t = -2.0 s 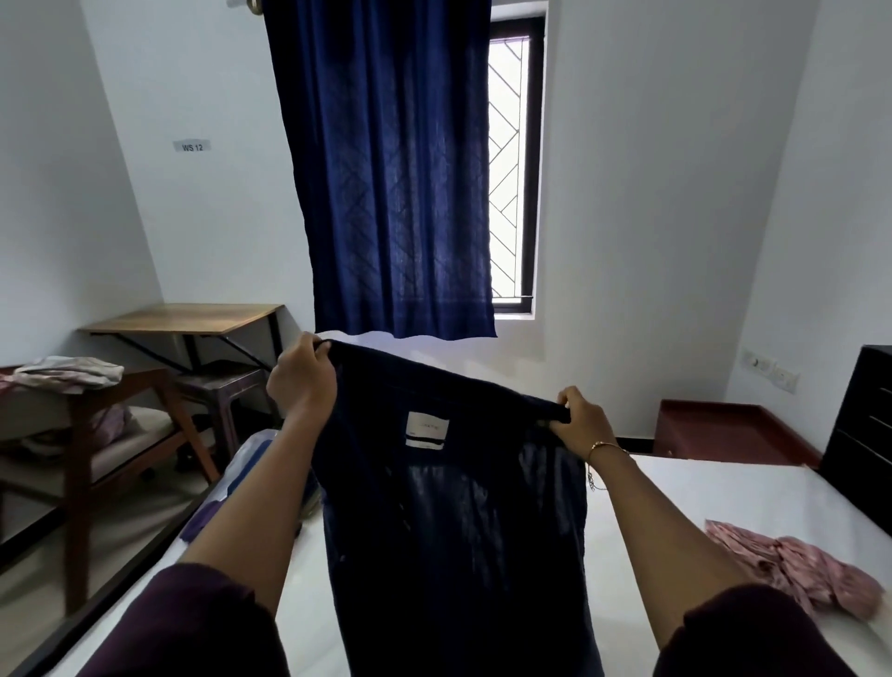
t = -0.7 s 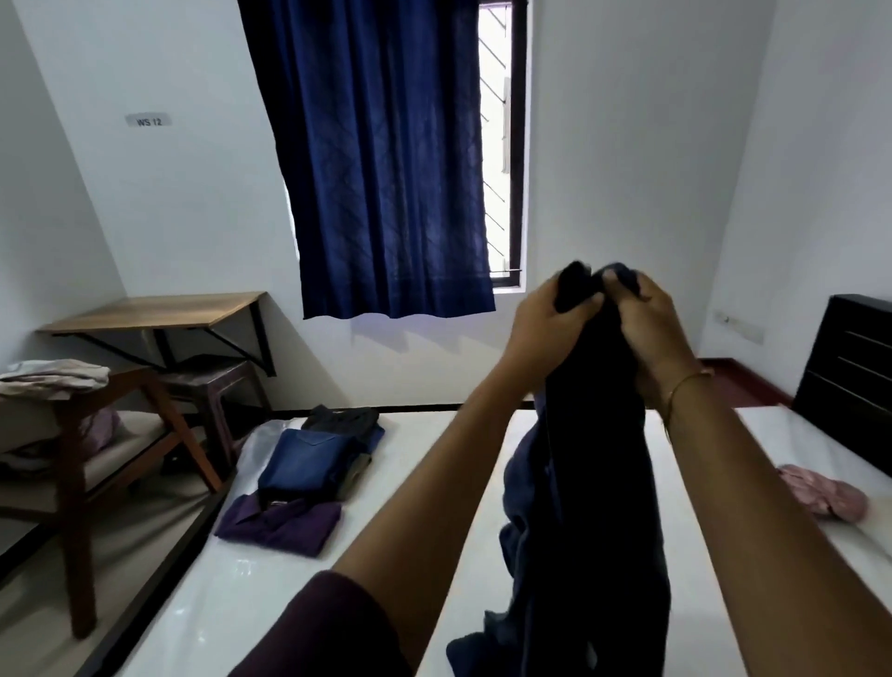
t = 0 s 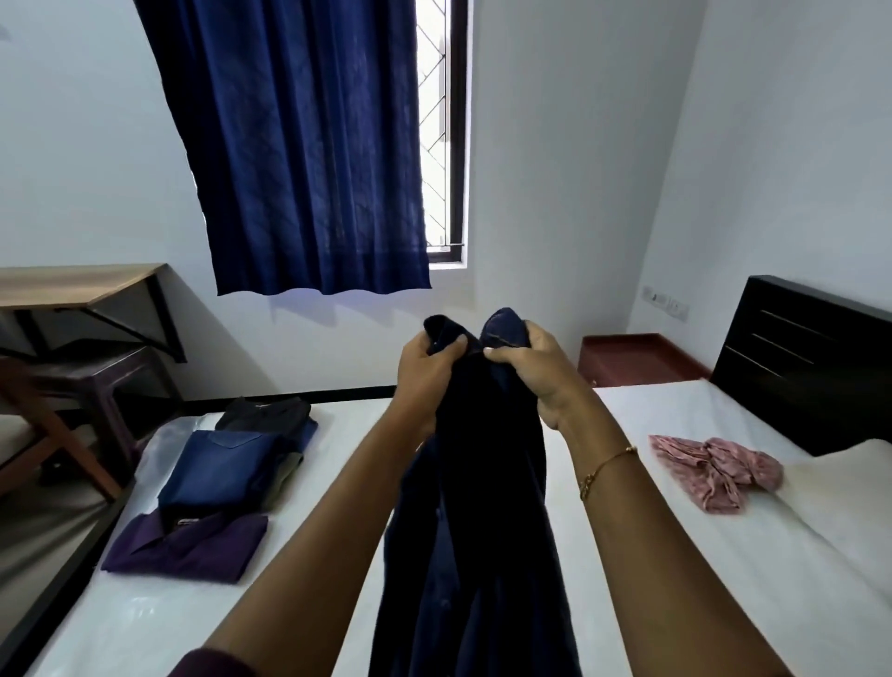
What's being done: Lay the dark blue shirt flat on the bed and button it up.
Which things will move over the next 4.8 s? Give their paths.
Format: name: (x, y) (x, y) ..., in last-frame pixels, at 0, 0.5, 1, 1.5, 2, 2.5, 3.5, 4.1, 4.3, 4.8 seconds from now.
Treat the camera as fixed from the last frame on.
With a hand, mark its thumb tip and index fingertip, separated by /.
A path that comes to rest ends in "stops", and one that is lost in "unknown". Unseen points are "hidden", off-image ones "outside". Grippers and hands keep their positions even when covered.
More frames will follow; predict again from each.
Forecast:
dark blue button-up shirt: (481, 537) (446, 469) (447, 462) (447, 471) (448, 482) (453, 494) (449, 475) (445, 487) (449, 485) (450, 482)
left hand: (463, 338)/(466, 340) (383, 358)/(382, 359) (387, 376)/(388, 377) (401, 399)/(405, 400) (437, 434)/(438, 429) (444, 435)/(440, 424) (448, 429)/(445, 426) (447, 429)/(449, 424) (450, 425)/(453, 426) (451, 419)/(451, 422)
right hand: (484, 348)/(488, 335) (518, 381)/(510, 378) (501, 387)/(500, 387) (488, 399)/(490, 401) (453, 428)/(454, 425) (458, 437)/(455, 430) (458, 427)/(456, 423) (458, 429)/(453, 421) (457, 427)/(454, 423) (459, 421)/(461, 420)

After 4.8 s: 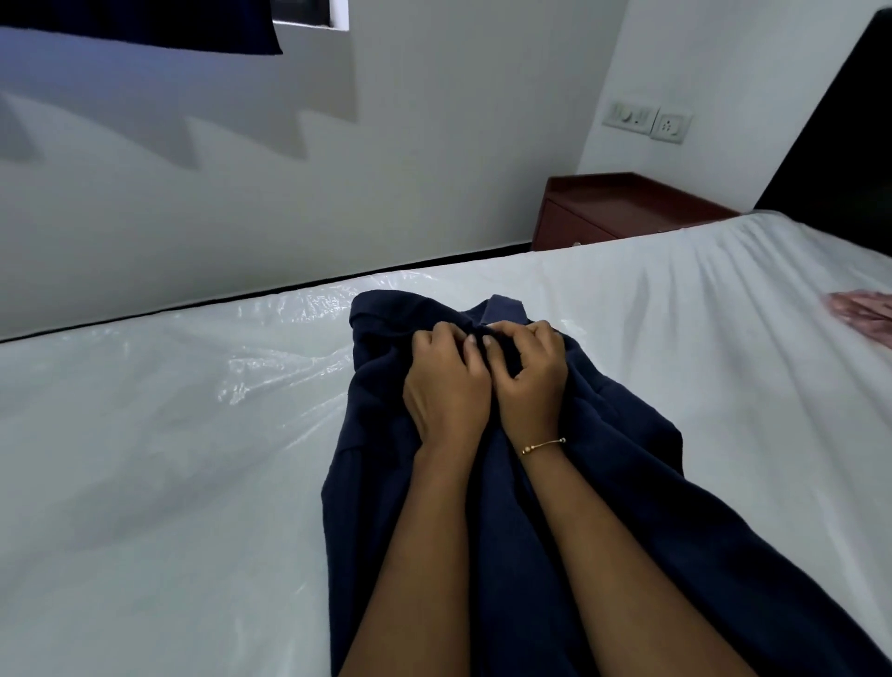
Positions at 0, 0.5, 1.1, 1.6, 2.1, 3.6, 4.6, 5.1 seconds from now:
dark blue button-up shirt: (513, 530) (510, 532) (508, 531) (515, 535) (515, 534) (527, 537) stops
left hand: (464, 329)/(457, 337) (469, 338)/(472, 341) (471, 328)/(475, 338) (474, 337)/(455, 329) (488, 346)/(471, 332) (485, 331)/(480, 333) (511, 345)/(513, 343) (512, 349)/(523, 359)
right hand: (492, 331)/(488, 325) (497, 336)/(486, 322) (488, 340)/(472, 326) (488, 339)/(486, 327) (499, 329)/(500, 335) (526, 344)/(522, 336) (518, 340)/(518, 333) (521, 349)/(526, 333)

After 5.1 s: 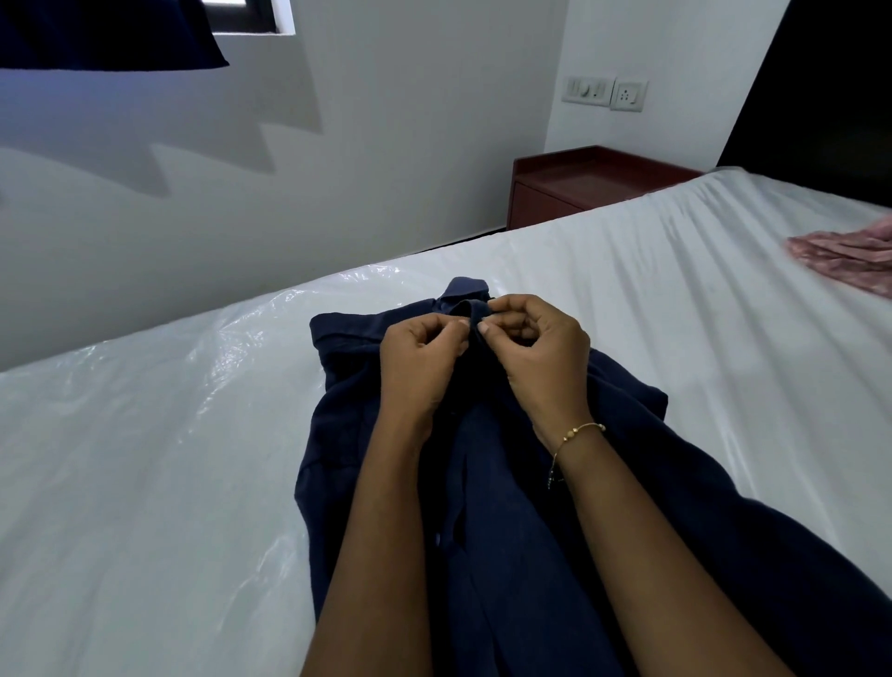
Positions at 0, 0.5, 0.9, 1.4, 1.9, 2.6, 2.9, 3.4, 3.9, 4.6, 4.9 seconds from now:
dark blue button-up shirt: (509, 505) (511, 510) (513, 511) (513, 511) (512, 511) (528, 527) (539, 545) (525, 555) (572, 637) outside outside
left hand: (473, 323)/(483, 331) (474, 318)/(474, 322) (467, 319)/(474, 323) (464, 321)/(451, 309) (474, 326)/(478, 297) (437, 349)/(441, 300) (408, 349)/(416, 318) (435, 422)/(448, 417) (477, 385)/(472, 373) (435, 404)/(441, 399) (436, 411)/(443, 405)
right hand: (482, 323)/(485, 307) (480, 323)/(476, 319) (474, 325)/(475, 318) (488, 321)/(482, 325) (486, 317)/(474, 306) (482, 370)/(531, 388) (532, 351)/(521, 353) (503, 378)/(506, 379) (491, 356)/(492, 334) (474, 398)/(470, 376) (486, 395)/(484, 373)

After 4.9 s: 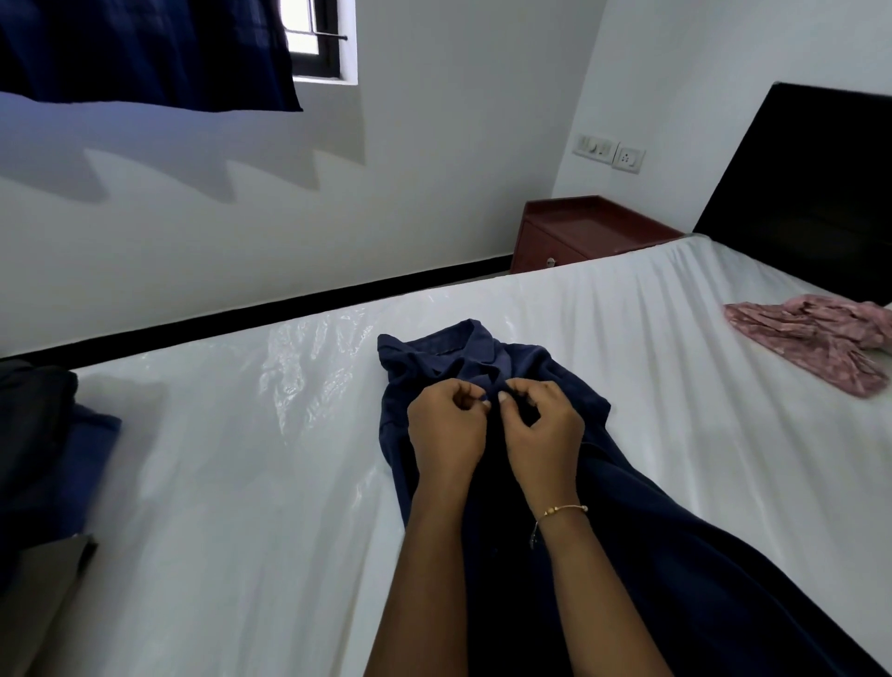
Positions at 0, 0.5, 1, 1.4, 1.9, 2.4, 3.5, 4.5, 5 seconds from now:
dark blue button-up shirt: (513, 530) (503, 522) (500, 519) (498, 519) (497, 518) (491, 519) (495, 519) (590, 567) (611, 598)
left hand: (480, 396)/(485, 393) (472, 399)/(479, 393) (468, 396)/(470, 386) (480, 399)/(486, 392) (477, 397)/(481, 391) (496, 400)/(500, 401) (483, 393)/(479, 384) (538, 402)/(538, 396) (582, 450)/(576, 436)
right hand: (506, 391)/(506, 379) (486, 398)/(485, 385) (485, 394)/(478, 384) (490, 398)/(490, 379) (501, 397)/(497, 383) (479, 416)/(480, 393) (496, 398)/(492, 404) (602, 385)/(605, 380) (611, 413)/(611, 384)

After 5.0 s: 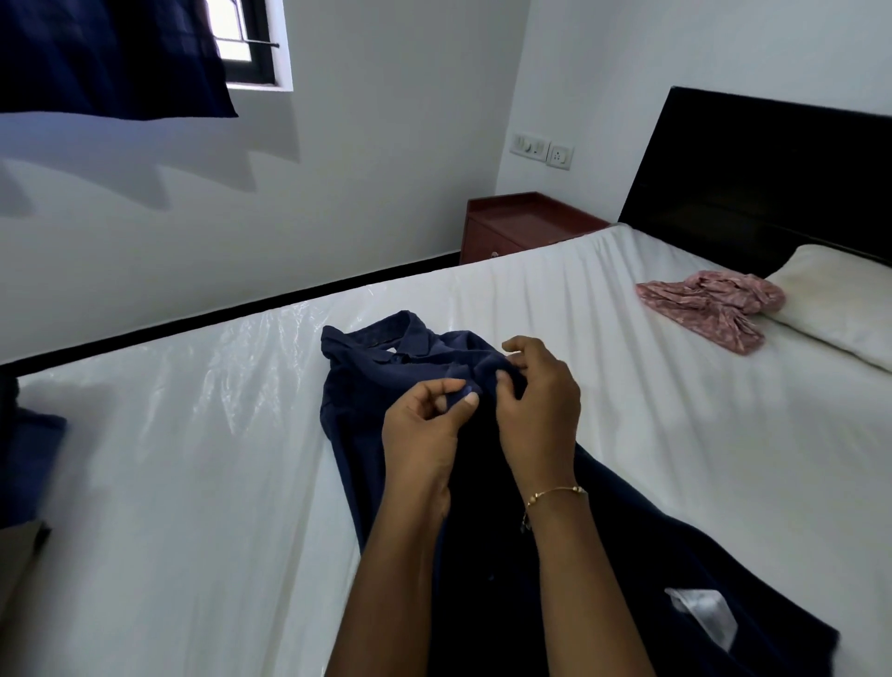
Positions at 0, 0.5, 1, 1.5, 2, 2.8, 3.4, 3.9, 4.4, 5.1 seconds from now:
dark blue button-up shirt: (502, 510) (499, 509) (499, 512) (498, 513) (504, 517) (500, 517) (513, 519) stops
left hand: (477, 398)/(470, 386) (464, 397)/(466, 389) (448, 395)/(453, 390) (458, 399)/(462, 400) (464, 397)/(475, 399) (439, 393)/(450, 402) (494, 438)/(502, 427) (467, 399)/(497, 405) (489, 404)/(491, 370) (504, 414)/(505, 401)
right hand: (500, 367)/(499, 343) (473, 384)/(482, 370) (468, 392)/(476, 377) (468, 398)/(472, 391) (475, 392)/(473, 396) (462, 403)/(460, 401) (507, 381)/(508, 384) (554, 348)/(563, 351) (492, 407)/(478, 376) (511, 400)/(525, 357)

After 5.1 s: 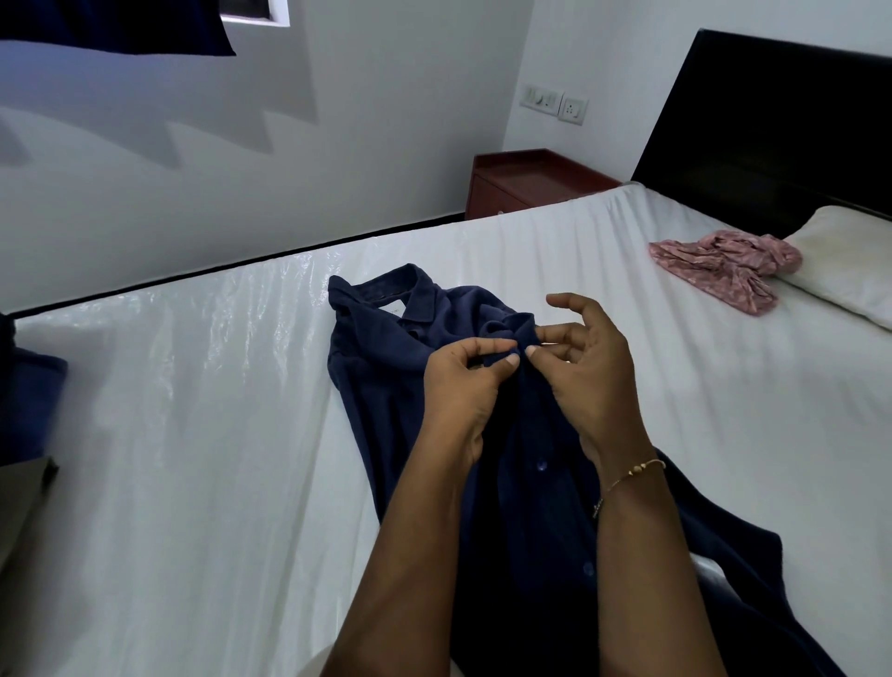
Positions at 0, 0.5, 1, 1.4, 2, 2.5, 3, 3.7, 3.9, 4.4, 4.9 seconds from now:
dark blue button-up shirt: (527, 463) (527, 466) (528, 467) (526, 467) (524, 469) (527, 469) (528, 470) (529, 470) (527, 469) (534, 471) (543, 475)
left hand: (519, 358)/(521, 345) (512, 355)/(512, 350) (511, 350)/(508, 352) (501, 347)/(496, 351) (502, 355)/(509, 357) (516, 357)/(515, 352) (509, 342)/(503, 343) (496, 347)/(500, 356) (496, 349)/(505, 358) (502, 332)/(499, 319) (552, 383)/(537, 387)
right hand: (528, 344)/(544, 299) (521, 346)/(557, 299) (521, 348)/(553, 300) (524, 349)/(552, 306) (518, 356)/(541, 329) (527, 348)/(538, 328) (526, 342)/(539, 326) (521, 347)/(545, 348) (522, 339)/(550, 336) (514, 363)/(514, 356) (560, 341)/(562, 335)

